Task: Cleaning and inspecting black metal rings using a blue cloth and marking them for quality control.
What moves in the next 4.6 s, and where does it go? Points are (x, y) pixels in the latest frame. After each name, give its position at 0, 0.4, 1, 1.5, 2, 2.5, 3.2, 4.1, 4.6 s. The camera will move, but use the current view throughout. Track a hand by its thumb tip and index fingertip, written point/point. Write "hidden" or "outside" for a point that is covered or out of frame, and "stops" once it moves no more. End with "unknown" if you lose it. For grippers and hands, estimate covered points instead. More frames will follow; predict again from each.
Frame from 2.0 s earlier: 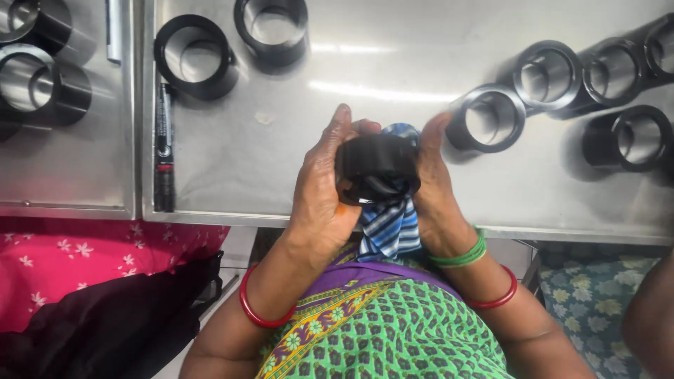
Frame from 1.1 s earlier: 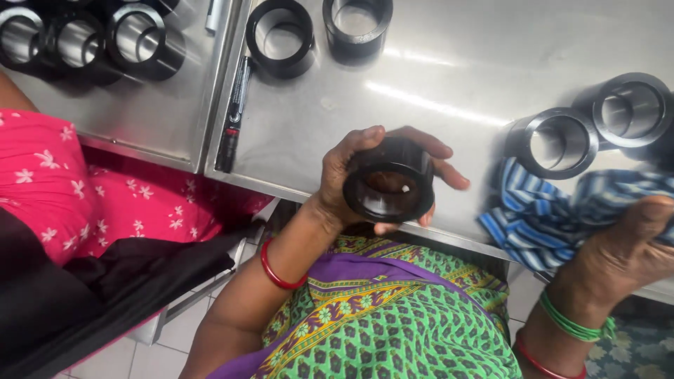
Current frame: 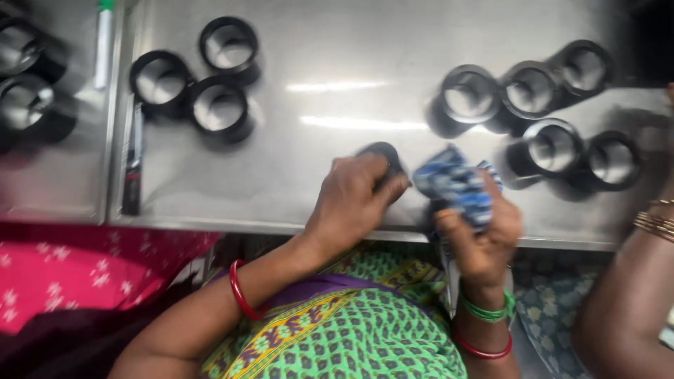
blue striped cloth: (455, 185) (385, 155) (370, 175) (376, 225) (411, 184) (474, 178) (439, 169) (375, 153) (412, 196)
black metal ring: (380, 166) (352, 188) (356, 199) (383, 196) (385, 154) (334, 142) (277, 73) (272, 44) (272, 44)
black metal ring: (469, 96) (469, 96) (469, 96) (469, 96) (469, 96) (469, 96) (452, 111) (382, 135) (342, 149)
left hand: (399, 184)/(388, 184) (345, 176)/(376, 162) (342, 153)/(353, 177) (385, 161)/(378, 184) (336, 123)/(379, 139) (370, 153)/(366, 124) (311, 111)/(291, 56) (345, 152)/(371, 152) (300, 127)/(313, 153)
right hand: (440, 210)/(440, 194) (368, 162)/(359, 144) (391, 141)/(364, 183) (403, 146)/(386, 191) (422, 159)/(388, 157) (483, 134)/(481, 154) (437, 163)/(436, 144) (337, 207)/(348, 165) (383, 200)/(385, 204)

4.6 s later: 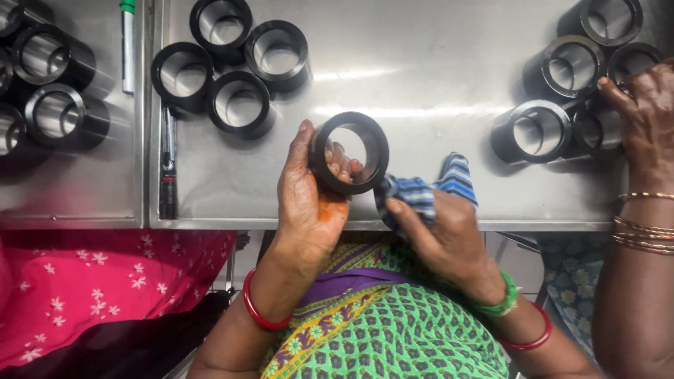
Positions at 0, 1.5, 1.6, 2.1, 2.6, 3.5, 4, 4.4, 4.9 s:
blue striped cloth: (427, 192) (385, 224) (386, 230) (462, 162) (478, 170) (504, 176) (375, 132) (406, 161) (382, 190)
black metal ring: (349, 153) (366, 180) (368, 177) (306, 204) (170, 192) (155, 130) stops
black metal ring: (537, 132) (537, 132) (537, 132) (537, 132) (462, 148) (343, 169) (358, 192) (374, 185) (365, 203)
left hand: (304, 125)/(319, 153) (323, 133)/(360, 140) (321, 137)/(356, 136) (304, 145)/(340, 146) (243, 177)/(196, 152) (377, 200)/(358, 184) (342, 148)/(354, 151) (327, 140)/(344, 155) (343, 138)/(359, 145)
right hand: (395, 198)/(398, 200) (435, 124)/(385, 159) (428, 139)/(385, 164) (482, 119)/(491, 141) (477, 118)/(496, 127) (563, 117)/(556, 121) (342, 169)/(353, 128) (375, 130)/(365, 150) (373, 141)/(360, 171)

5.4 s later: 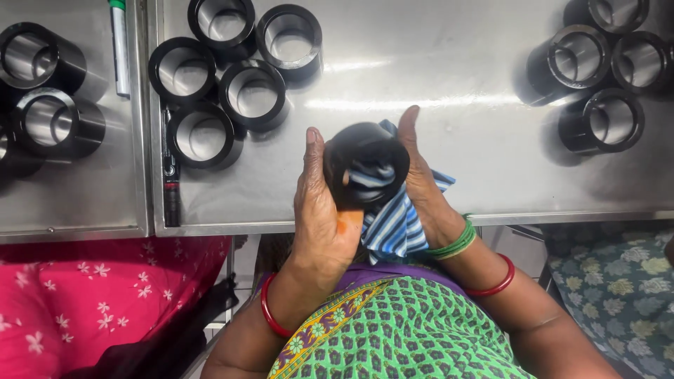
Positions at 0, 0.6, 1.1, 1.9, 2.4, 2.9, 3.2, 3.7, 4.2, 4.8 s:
blue striped cloth: (395, 216) (411, 176) (501, 163) (494, 183) (480, 186) (433, 188) (442, 184) (510, 189) (424, 107) (436, 74)
black metal ring: (365, 165) (367, 173) (361, 135) outside outside stops
black metal ring: (574, 59) (574, 59) (574, 59) (574, 59) (574, 59) (574, 59) (592, 53) (458, 76) (367, 100) (363, 124)
black metal ring: (615, 12) (615, 12) (615, 12) (615, 12) (615, 12) (615, 12) outside (508, 5) (407, 62) (407, 62)
black metal ring: (610, 120) (610, 120) (610, 120) (610, 120) (610, 120) (610, 120) (610, 125) (492, 133) (417, 163) (417, 163)
black metal ring: (640, 63) (640, 63) (640, 63) (640, 63) (640, 63) (640, 63) outside (564, 55) (471, 92) (471, 92)
left hand: (311, 137)/(350, 137) (335, 139)/(380, 137) (395, 155)/(388, 115) outside (314, 8)/outside (623, 120)/outside (605, 110)/(632, 65) (488, 121)/(506, 78) (370, 100)/(391, 52) (339, 65)/(344, 47)
right hand: (417, 109)/(362, 140) (397, 158)/(400, 152) (585, 107)/(549, 146) (536, 128)/(511, 154) (523, 138)/(512, 164) (673, 110)/(672, 121) outside (575, 181)/(579, 167) (395, 137)/(412, 93) (350, 131)/(362, 77)

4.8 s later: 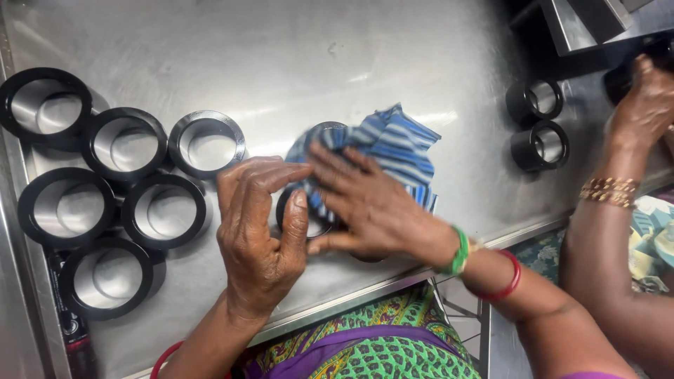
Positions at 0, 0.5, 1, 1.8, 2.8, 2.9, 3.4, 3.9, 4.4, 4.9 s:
blue striped cloth: (379, 158) (366, 183) (415, 167) (491, 172) (497, 191) (497, 191) (404, 230) (415, 258) (416, 287) (404, 283)
black metal ring: (305, 213) (305, 213) (305, 213) (305, 213) (328, 225) (328, 227) (344, 315) (420, 329) (423, 326) (375, 295)
left hand: (303, 192)/(303, 174) (302, 183)/(305, 169) (318, 175)/(318, 167) (314, 229)/(314, 221) (368, 253)/(358, 248) (372, 252)/(359, 248) (312, 287)/(338, 276) (363, 302)/(378, 291) (363, 261)/(377, 252) (330, 265)/(340, 235)
right hand: (314, 233)/(302, 169) (322, 296)/(301, 248) (390, 240)/(376, 199) (540, 145)/(527, 152) (546, 148)/(534, 137) (557, 155)/(538, 141) (348, 317)/(339, 274) (411, 263)/(392, 271) (461, 288)/(392, 287) (382, 277)/(384, 264)

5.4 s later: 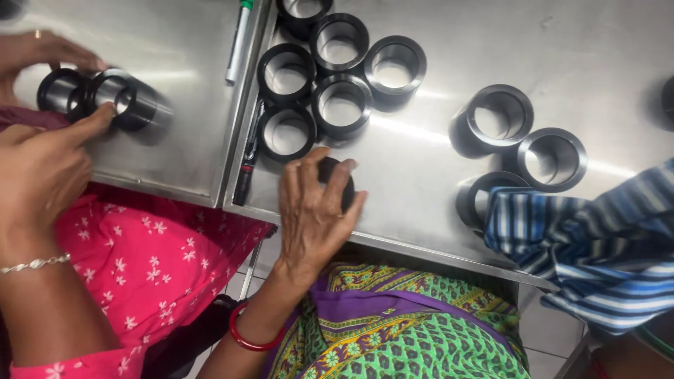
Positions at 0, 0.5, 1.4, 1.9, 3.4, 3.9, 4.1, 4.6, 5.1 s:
blue striped cloth: (590, 247) (566, 264) (447, 181) (459, 202) (613, 262) (493, 193) (482, 173) (468, 255) (481, 268)
black metal ring: (333, 184) (320, 163) stops
black metal ring: (498, 117) (498, 117) (498, 117) (498, 117) (498, 117) (457, 192) (466, 198) (504, 226) (522, 220)
black metal ring: (491, 202) (491, 202) (470, 226) (458, 242) (375, 135) stops
left hand: (365, 196)/(350, 164) (521, 286)/(516, 250) (426, 182)/(446, 183) (416, 171)/(439, 183) (428, 139)/(445, 106) (474, 179)/(465, 178) (438, 171)/(454, 178) (453, 155)/(483, 178) (486, 146)/(513, 172)
right hand: (654, 198)/(591, 198) (602, 274)/(594, 248) (408, 213)/(438, 195) (480, 182)/(460, 216) outside (476, 210)/(511, 177) (460, 175)/(474, 162) (556, 183)/(488, 200) (618, 218)/(511, 193)

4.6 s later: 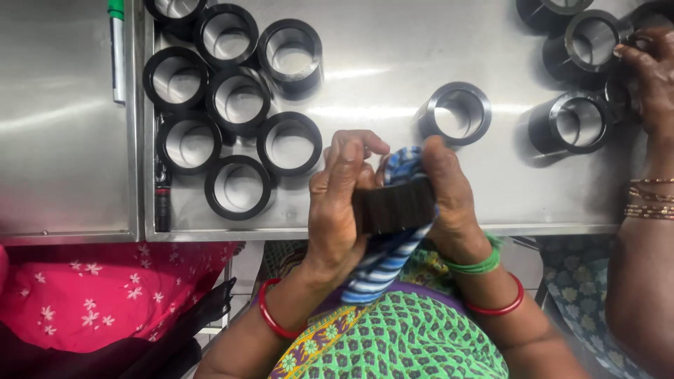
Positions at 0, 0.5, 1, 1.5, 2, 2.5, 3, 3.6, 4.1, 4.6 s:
blue striped cloth: (390, 237) (407, 244) (423, 226) (390, 236) (372, 228) (398, 175) (407, 197) (399, 192) (411, 198) (466, 152)
black metal ring: (393, 207) (414, 196) (435, 195) (375, 178) (338, 170) (351, 171) (343, 123) (277, 72) (267, 67) (267, 67)
left hand: (344, 145)/(380, 160) (379, 127)/(410, 147) (416, 129)/(426, 145) (341, 144)/(364, 154) (317, 150)/(345, 143) (337, 154)/(347, 135) (379, 157)/(376, 118) (311, 92)/(292, 54) (412, 227)/(430, 142) (423, 136)/(413, 119)
right hand: (446, 149)/(398, 178) (506, 168)/(418, 166) (470, 143)/(421, 169) (438, 126)/(388, 139) (400, 121)/(364, 143) (401, 148)/(386, 161) (469, 161)/(437, 183) (461, 163)/(433, 188) (431, 227)/(414, 201) (564, 151)/(540, 141)

